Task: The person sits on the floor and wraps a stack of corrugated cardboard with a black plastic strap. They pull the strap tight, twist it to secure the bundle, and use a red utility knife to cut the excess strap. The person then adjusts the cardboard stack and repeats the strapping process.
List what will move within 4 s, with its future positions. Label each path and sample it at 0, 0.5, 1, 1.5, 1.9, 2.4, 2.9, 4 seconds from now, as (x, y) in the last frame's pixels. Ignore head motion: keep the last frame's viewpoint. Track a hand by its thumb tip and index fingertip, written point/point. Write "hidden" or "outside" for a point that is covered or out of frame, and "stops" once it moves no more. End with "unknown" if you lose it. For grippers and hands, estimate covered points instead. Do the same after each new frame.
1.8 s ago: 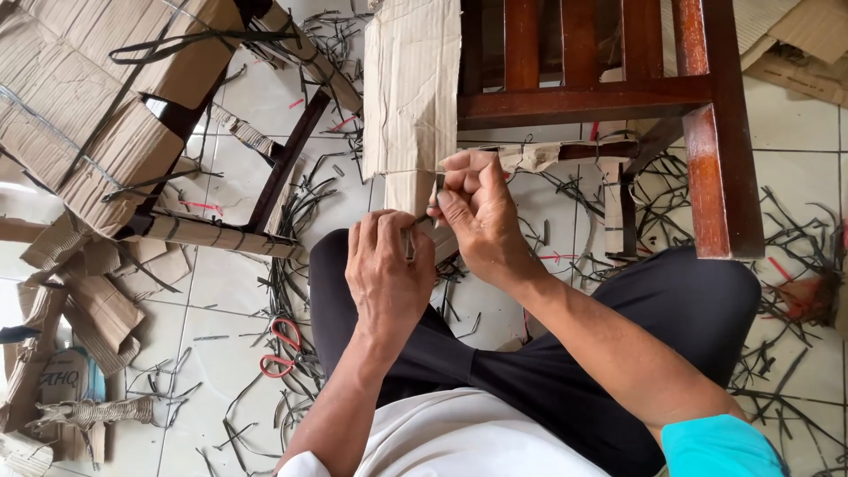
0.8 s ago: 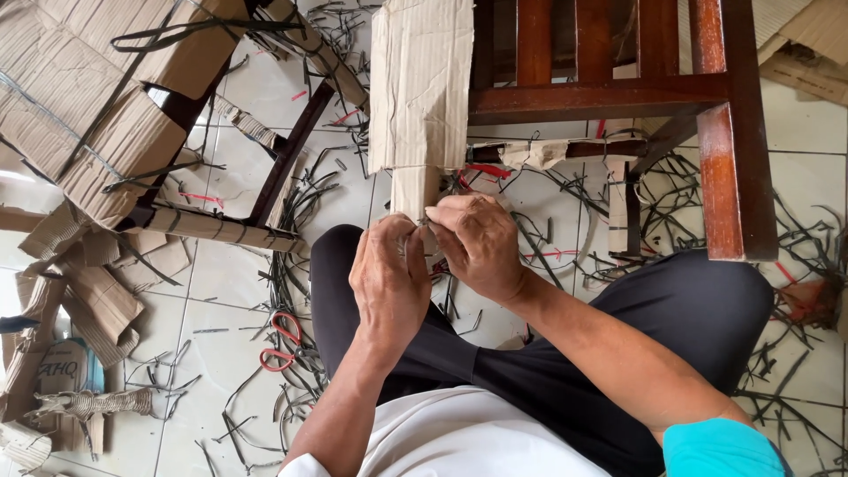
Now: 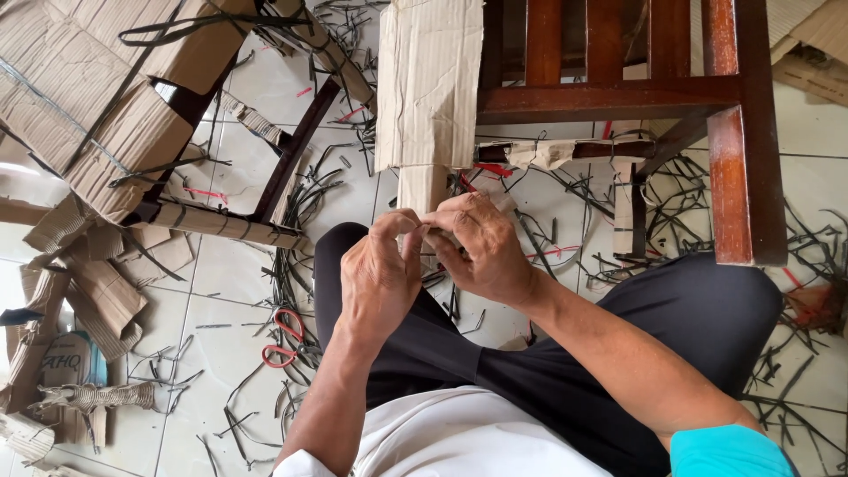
left hand: (420, 227)/(413, 229) (409, 220)/(402, 221) (434, 226)/(439, 216) (418, 222)/(423, 220) (399, 215)/(404, 217) (396, 212)/(407, 219) (393, 203)/(411, 214) (379, 197)/(398, 208)
right hand: (422, 232)/(424, 222) (440, 214)/(436, 225) (437, 217)/(432, 227) (450, 223)/(450, 235) (453, 247)/(459, 250) (445, 249)/(444, 267) (452, 242)/(457, 268) (454, 226)/(479, 264)

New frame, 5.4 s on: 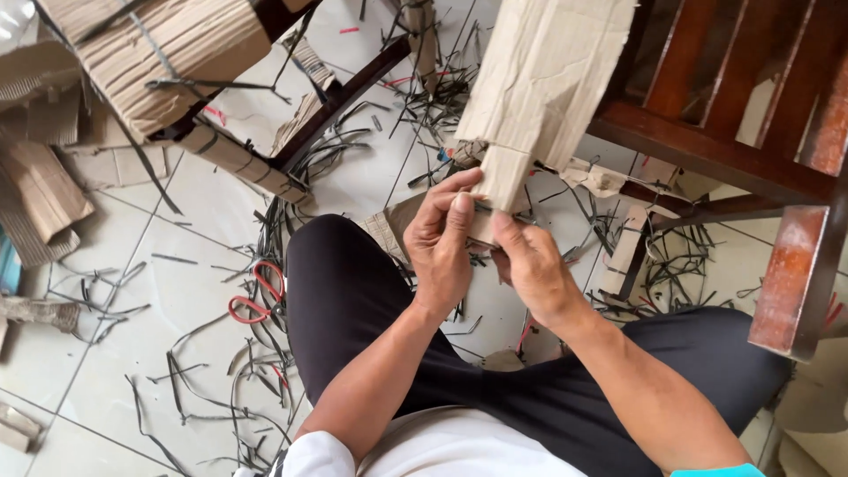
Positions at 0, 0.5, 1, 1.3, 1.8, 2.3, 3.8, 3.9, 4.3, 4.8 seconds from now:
black plastic strap: (482, 207) (489, 205) (484, 205) (482, 207) (477, 205) (490, 204) (501, 227) (505, 228) (509, 214) (509, 215)
cardboard-wrapped wooden chair: (179, 27) (179, 27) outside outside outside stops
left hand: (464, 196)/(479, 201) (284, 143)/(239, 161) (188, 130)/(163, 122) (199, 112)/(187, 99) (248, 135)/(220, 153) (482, 205)/(490, 192) (485, 195)/(490, 213) (498, 205)/(494, 207) (496, 217)/(510, 219) (494, 217)/(502, 209)
right hand: (496, 217)/(481, 262) (507, 206)/(499, 259) (505, 211)/(519, 264) (506, 209)/(516, 264) (496, 204)/(487, 258) (498, 203)/(483, 251) (554, 185)/(549, 235) (566, 196)/(557, 243) (517, 184)/(517, 189) (524, 172)/(521, 182)

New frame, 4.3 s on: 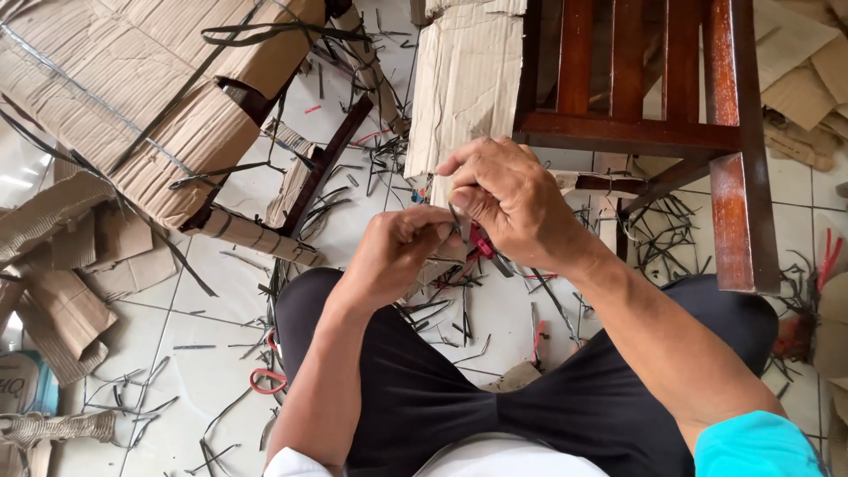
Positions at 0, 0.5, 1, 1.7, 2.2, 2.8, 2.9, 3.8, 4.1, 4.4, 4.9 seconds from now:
black plastic strap: (456, 223) (457, 224) (459, 219) (455, 229) (453, 176) (447, 179) (449, 181) (455, 206) (459, 215) stops
left hand: (449, 229)/(463, 228) (449, 229)/(455, 221) (443, 227)/(437, 210) (448, 236)/(450, 232) (446, 225)/(451, 230) (443, 223)/(441, 228) (443, 226)/(434, 231) (436, 241)/(436, 216) (443, 232)/(452, 224) (448, 229)/(450, 220) (448, 229)/(448, 195)
right hand: (448, 195)/(455, 200) (451, 185)/(455, 193) (464, 189)/(466, 203) (452, 210)/(452, 215) (469, 215)/(468, 209) (458, 219)/(461, 226) (457, 233)/(461, 240) (459, 230)/(454, 228) (461, 227)/(459, 224) stops

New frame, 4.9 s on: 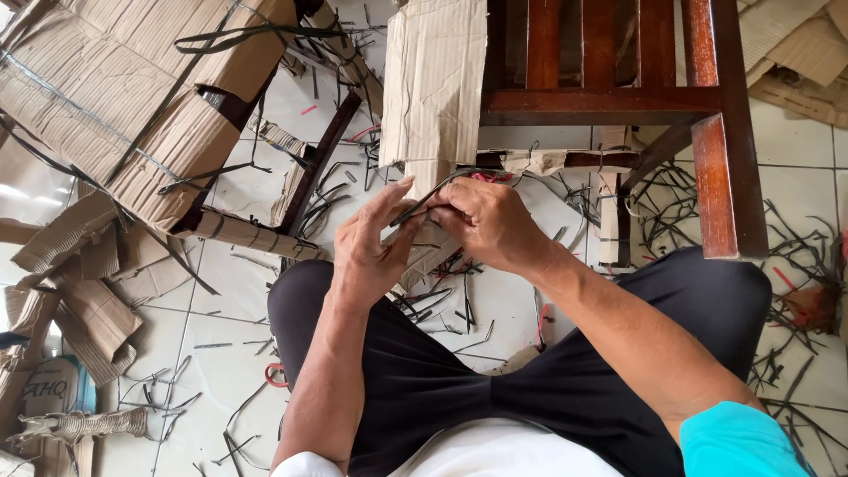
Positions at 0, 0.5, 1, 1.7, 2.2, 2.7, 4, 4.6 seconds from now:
black plastic strap: (427, 199) (419, 212) (418, 189) (419, 174) (423, 167) (417, 192) (415, 155) (438, 251)
red utility knife with red string: (484, 179) (484, 179) (484, 179) (484, 179) (484, 179) (484, 179) (492, 236) (544, 278)
left hand: (419, 215)/(411, 181) (409, 218)/(398, 181) (398, 222)/(393, 177) (382, 188)/(369, 179) (380, 196)/(368, 176) (382, 221)/(378, 216) (389, 198)/(386, 197) (385, 211)/(379, 202)
right hand: (432, 207)/(433, 211) (452, 222)/(455, 228) (439, 210)/(447, 225) (438, 210)/(449, 224) (476, 227)/(482, 238) (492, 241)/(493, 234) (494, 248)/(482, 244) (535, 271)/(521, 245)

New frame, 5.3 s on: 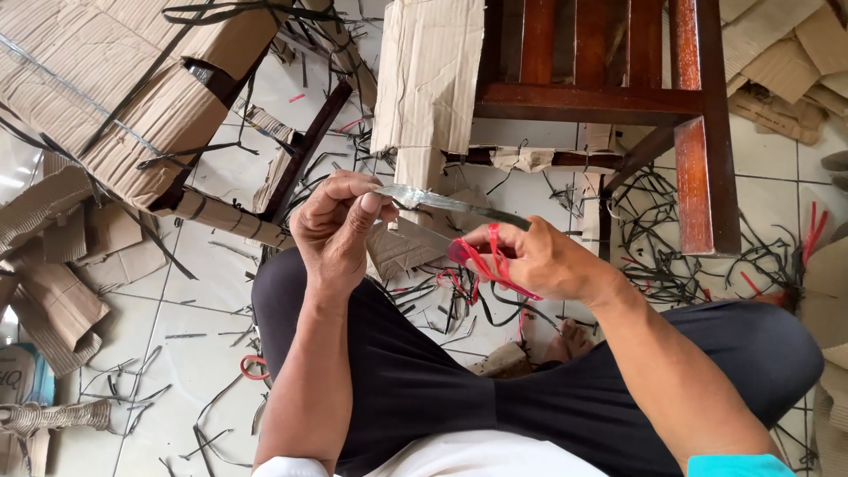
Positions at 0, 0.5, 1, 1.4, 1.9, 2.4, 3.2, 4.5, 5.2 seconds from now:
black plastic strap: (457, 205) (463, 204) (448, 202) (429, 195) (449, 215) (454, 92) (405, 81) (456, 62) (471, 76)
red utility knife with red string: (480, 261) (447, 223) (462, 214) (523, 254) (503, 281) stops
left hand: (375, 197)/(377, 194) (386, 204)/(387, 202) (342, 175)/(350, 180) (340, 179)/(343, 180) (407, 197)/(401, 195) (360, 30)/(353, 35) (448, 84)/(458, 105) (442, 105)/(402, 124) (443, 123)/(421, 156)
right hand: (481, 268)/(471, 266) (446, 241)/(437, 247) (460, 229)/(451, 233) (503, 249)/(494, 241) (508, 217)/(508, 226) (531, 170)/(517, 177) (455, 126)/(454, 127) (451, 116)/(446, 144) (443, 132)/(445, 160)

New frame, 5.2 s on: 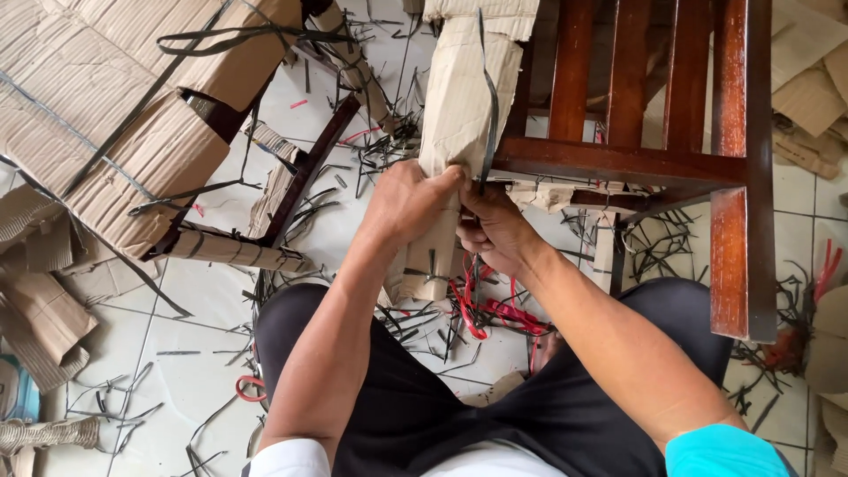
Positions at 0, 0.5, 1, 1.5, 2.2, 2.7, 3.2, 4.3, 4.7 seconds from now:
black plastic strap: (493, 119) (491, 116) (480, 123) (472, 133) (447, 174) (452, 178) (533, 180) (455, 177) (453, 179)
left hand: (464, 177)/(436, 203) (459, 183)/(429, 213) (480, 185)/(469, 197) (475, 173)/(465, 195) (373, 138)/(405, 158) (422, 175)/(434, 211) (534, 269)/(524, 276) (458, 201)/(415, 164) (460, 187)/(432, 156)
right hand: (461, 177)/(460, 205) (457, 189)/(468, 206) (455, 183)/(470, 217) (500, 189)/(487, 207) (487, 200)/(484, 232) (481, 204)/(472, 223) (467, 222)/(473, 246) (479, 202)/(515, 249) (465, 198)/(510, 248)

